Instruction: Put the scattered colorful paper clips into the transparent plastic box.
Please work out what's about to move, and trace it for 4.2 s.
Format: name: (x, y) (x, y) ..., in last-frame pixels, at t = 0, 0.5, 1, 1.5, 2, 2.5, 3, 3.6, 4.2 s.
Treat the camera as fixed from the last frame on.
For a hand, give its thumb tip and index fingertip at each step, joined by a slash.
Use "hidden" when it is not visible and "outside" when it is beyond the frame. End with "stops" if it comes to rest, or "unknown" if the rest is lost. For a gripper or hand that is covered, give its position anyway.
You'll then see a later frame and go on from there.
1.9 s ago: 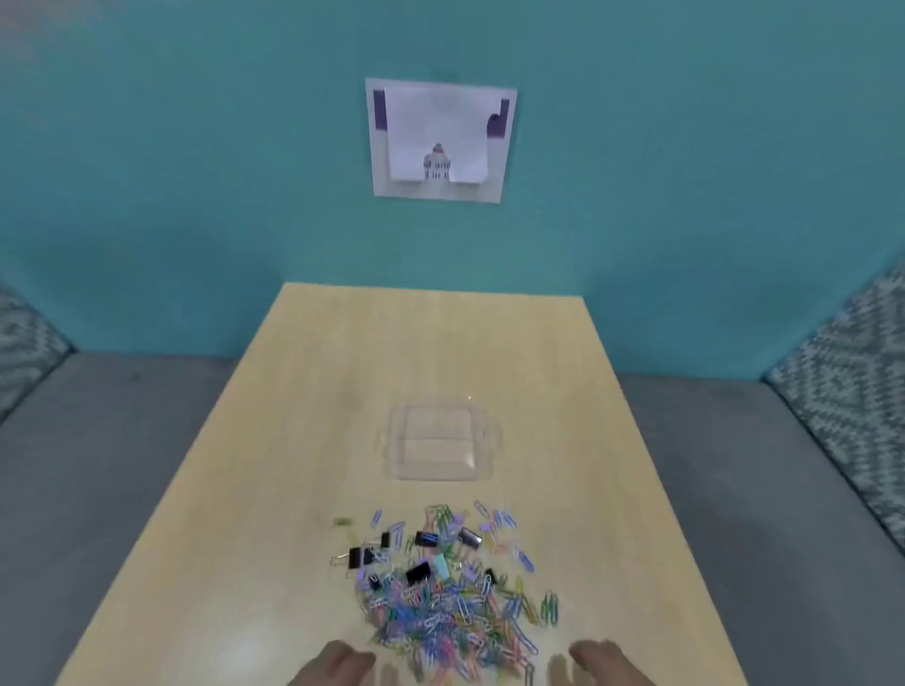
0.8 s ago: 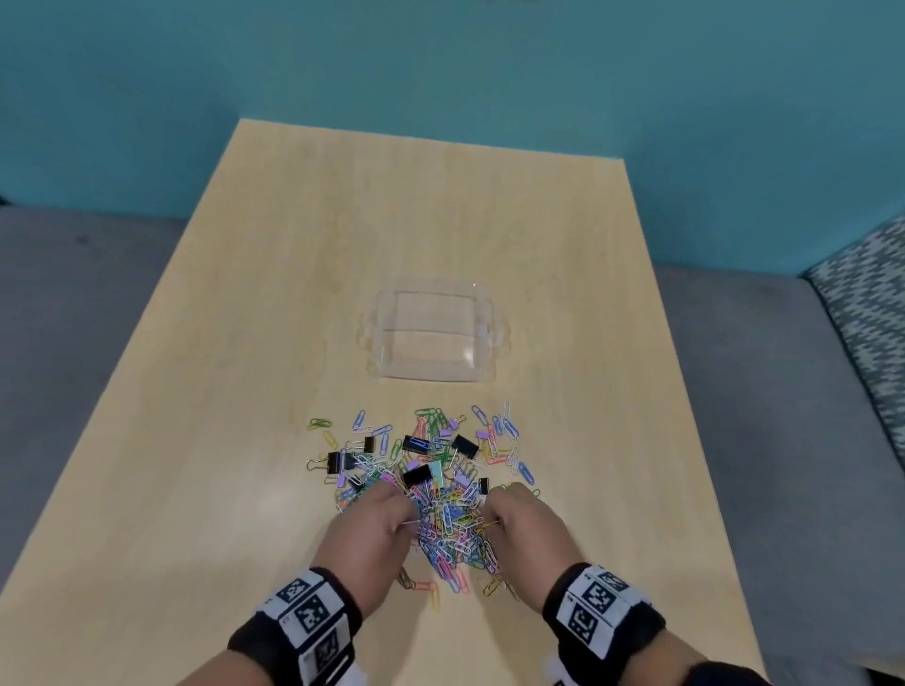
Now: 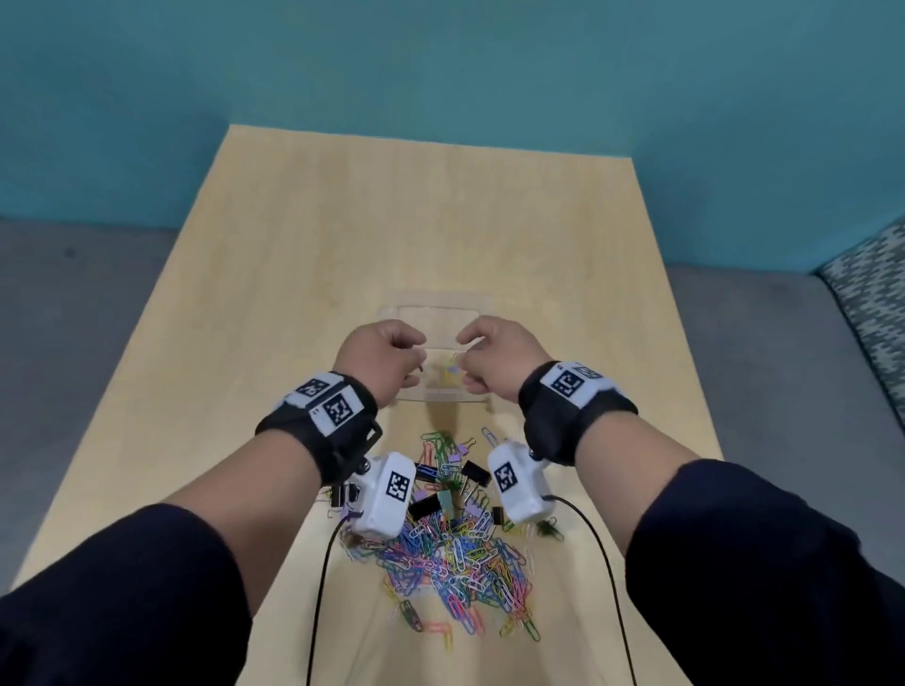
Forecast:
colorful paper clips: (452, 554) (452, 554) (435, 531) (443, 543) (451, 550) (444, 545) (444, 545) (440, 531) (445, 545)
left hand: (419, 353)/(425, 347) (383, 663)/(385, 606) (417, 621)/(448, 559) (388, 609)/(414, 591) (408, 526)/(404, 532) (423, 352)/(427, 341) outside/(426, 596) (394, 621)/(435, 580) (421, 563)/(417, 571)
right hand: (463, 359)/(459, 351) (543, 639)/(550, 597) (478, 602)/(456, 548) (502, 603)/(483, 581) (489, 525)/(502, 523) (460, 343)/(463, 337) (514, 652)/(530, 558) (506, 597)/(469, 563) (498, 555)/(494, 564)

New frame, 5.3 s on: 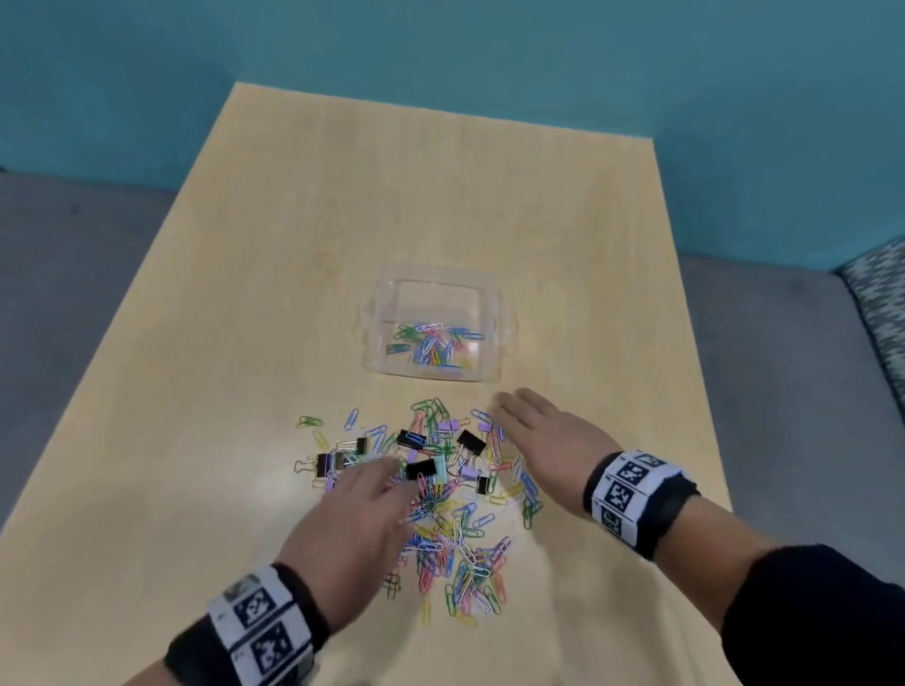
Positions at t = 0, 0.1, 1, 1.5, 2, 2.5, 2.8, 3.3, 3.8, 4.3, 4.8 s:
colorful paper clips: (441, 502) (444, 506) (433, 516) (425, 496) (434, 512) (428, 510) (428, 510) (428, 509) (421, 487) (426, 488) (428, 502)
left hand: (401, 542)/(410, 502) (410, 556)/(413, 526) (405, 602)/(426, 531) (376, 567)/(408, 556) (409, 512)/(411, 520) (422, 320)/(425, 318) (380, 412)/(381, 392) (380, 630)/(405, 539) (372, 589)/(410, 546) (376, 550)/(408, 529) (398, 461)/(402, 461)
right hand: (547, 447)/(499, 401) (538, 457)/(492, 408) (455, 610)/(463, 534) (484, 568)/(451, 539) (472, 525)/(463, 528) (464, 325)/(455, 319) (513, 416)/(511, 380) (485, 619)/(513, 529) (475, 590)/(453, 554) (470, 583)/(454, 534) (475, 488)/(467, 492)

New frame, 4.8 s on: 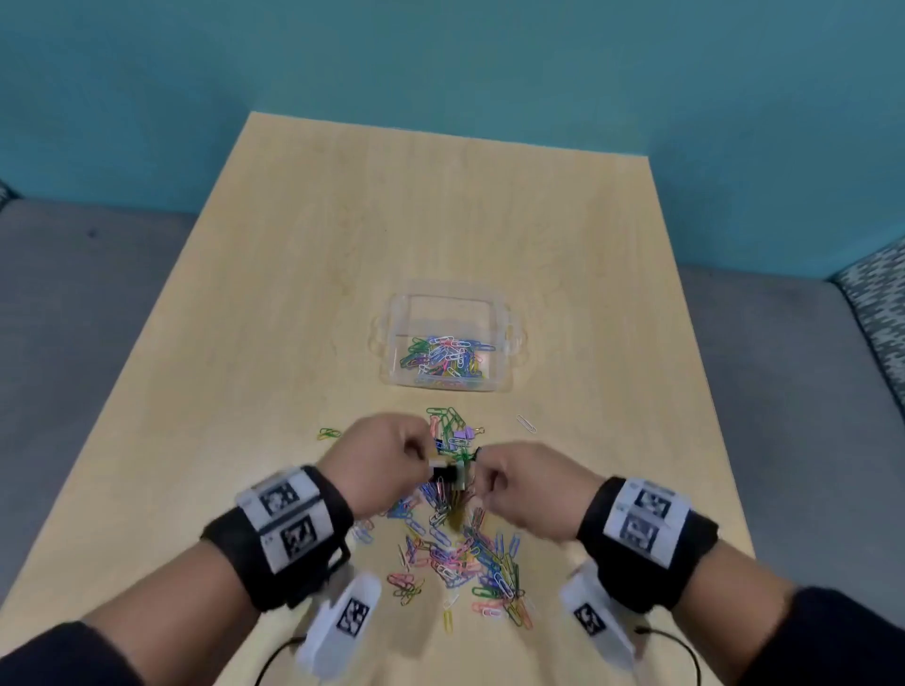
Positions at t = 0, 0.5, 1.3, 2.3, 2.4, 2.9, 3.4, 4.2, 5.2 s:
colorful paper clips: (450, 509) (449, 516) (444, 518) (438, 492) stops
left hand: (420, 469)/(425, 468) (415, 339)/(420, 324) (430, 610)/(412, 552) (417, 593)/(424, 537) (414, 583)/(429, 532) (416, 531)/(421, 535) (431, 333)/(432, 332) (433, 571)/(446, 506) (424, 538)/(421, 546)
right hand: (496, 493)/(487, 498) (493, 343)/(487, 327) (493, 607)/(497, 562) (505, 577)/(473, 555) (506, 574)/(474, 550) (495, 529)/(492, 529) (466, 335)/(466, 335) (463, 581)/(467, 507) (484, 547)/(485, 550)

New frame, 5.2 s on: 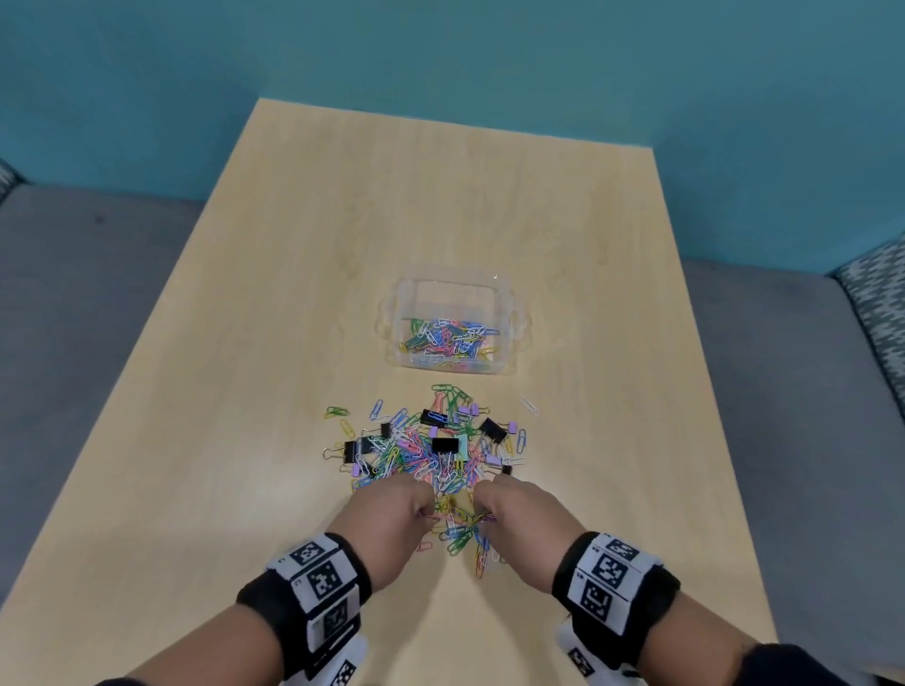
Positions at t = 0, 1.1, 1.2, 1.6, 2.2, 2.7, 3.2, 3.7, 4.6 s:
colorful paper clips: (444, 474) (436, 467) (436, 467) (436, 467) (441, 451) (442, 459) (446, 458) (439, 456) (439, 456)
left hand: (430, 511)/(426, 518) (414, 579)/(405, 581) (429, 601)/(426, 598) (408, 571)/(407, 518) (413, 533)/(425, 519) (418, 517)/(423, 519) (416, 442)/(417, 440) (409, 336)/(413, 324) (369, 567)/(383, 536)
right hand: (487, 520)/(489, 523) (523, 584)/(528, 586) (494, 608)/(497, 609) (482, 571)/(495, 521) (477, 527)/(460, 510) (483, 522)/(479, 523) (491, 442)/(488, 446) (527, 332)/(509, 324) (515, 579)/(490, 519)

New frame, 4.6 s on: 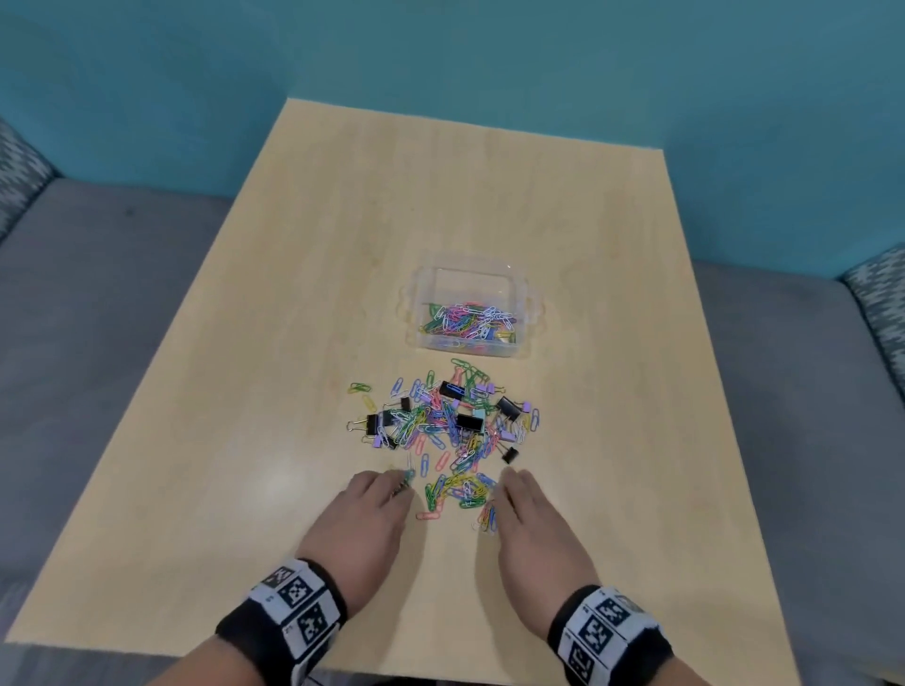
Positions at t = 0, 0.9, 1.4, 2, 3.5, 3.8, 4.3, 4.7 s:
colorful paper clips: (450, 431) (453, 426) (458, 436) (468, 420) (453, 435) stops
left hand: (391, 530)/(404, 504) (412, 507)/(430, 494) (422, 477)/(426, 482) (466, 293)/(465, 289) (416, 483)/(423, 486) (412, 473)/(421, 471) (453, 296)/(456, 291) (338, 389)/(373, 378)
right hand: (529, 547)/(505, 492) (494, 498)/(479, 485) (493, 483)/(497, 488) (493, 299)/(496, 295) (487, 485)/(495, 486) (502, 476)/(507, 480) (491, 290)/(489, 290) (544, 428)/(533, 427)

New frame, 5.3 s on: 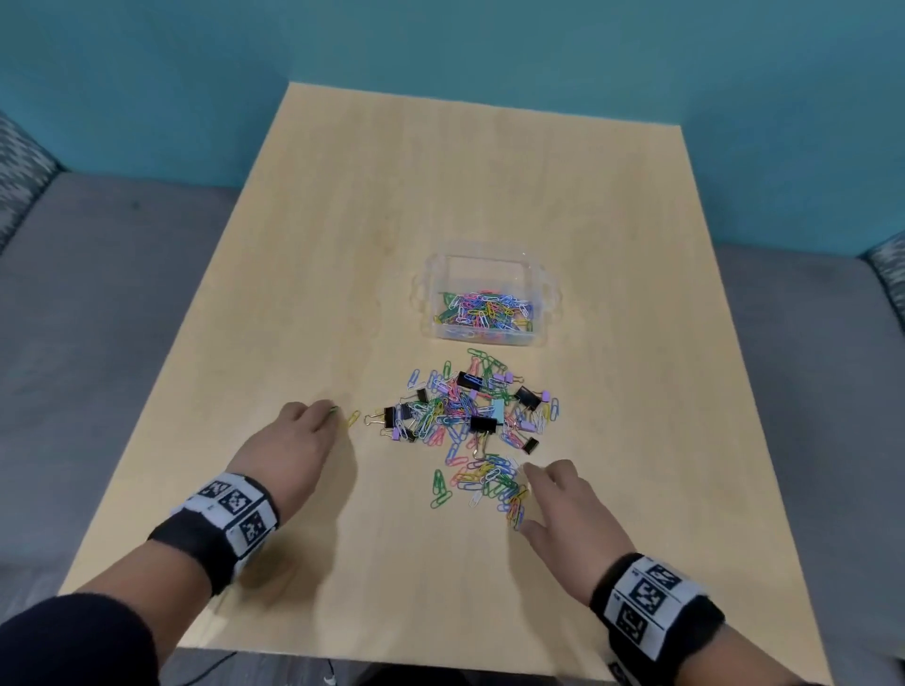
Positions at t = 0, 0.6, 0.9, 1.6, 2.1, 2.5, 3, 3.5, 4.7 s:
colorful paper clips: (467, 421) (466, 415) (476, 417) (473, 410) (479, 398) (481, 401) (469, 409) (471, 408) (482, 398)
left hand: (293, 455)/(329, 416) (466, 482)/(473, 469) (440, 515)/(451, 500) (413, 504)/(441, 473) (428, 392)/(441, 384) (445, 314)/(455, 300) (460, 508)/(462, 462) (441, 487)/(458, 479) (469, 293)/(468, 287)
right hand: (523, 522)/(521, 468) (499, 484)/(490, 479) (501, 483)/(504, 484) (524, 469)/(530, 470) (526, 370)/(532, 370) (526, 296)/(522, 288) (493, 517)/(486, 466) (503, 486)/(498, 482) (504, 283)/(507, 284)

